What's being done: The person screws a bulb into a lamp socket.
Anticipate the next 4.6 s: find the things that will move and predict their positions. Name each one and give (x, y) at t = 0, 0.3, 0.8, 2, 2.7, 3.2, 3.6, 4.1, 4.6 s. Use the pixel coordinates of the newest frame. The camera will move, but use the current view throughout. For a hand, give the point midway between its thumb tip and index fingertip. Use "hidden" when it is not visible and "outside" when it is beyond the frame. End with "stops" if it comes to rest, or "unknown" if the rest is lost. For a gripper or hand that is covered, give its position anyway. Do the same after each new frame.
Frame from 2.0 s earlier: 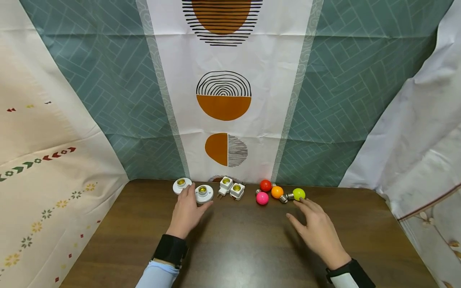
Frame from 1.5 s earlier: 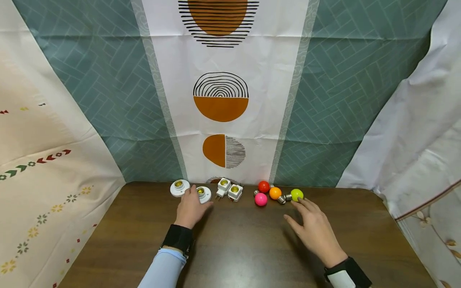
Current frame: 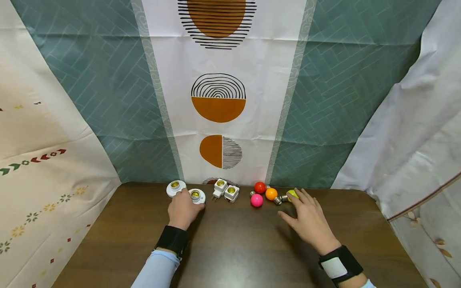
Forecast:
round white lamp socket: (197, 196) (207, 196) (233, 212) (235, 222) (239, 223) (245, 221) (247, 220) stops
yellow-green bulb: (292, 195) (292, 195) (292, 195) (295, 201) (289, 196) (275, 200) (264, 204) (259, 210) (255, 215)
left hand: (194, 201) (205, 199) (233, 214) (234, 222) (239, 224) (244, 224) (246, 223) (249, 223) (251, 224)
right hand: (282, 205) (286, 196) (288, 194) (290, 200) (283, 196) (270, 201) (259, 207) (252, 212) (247, 218)

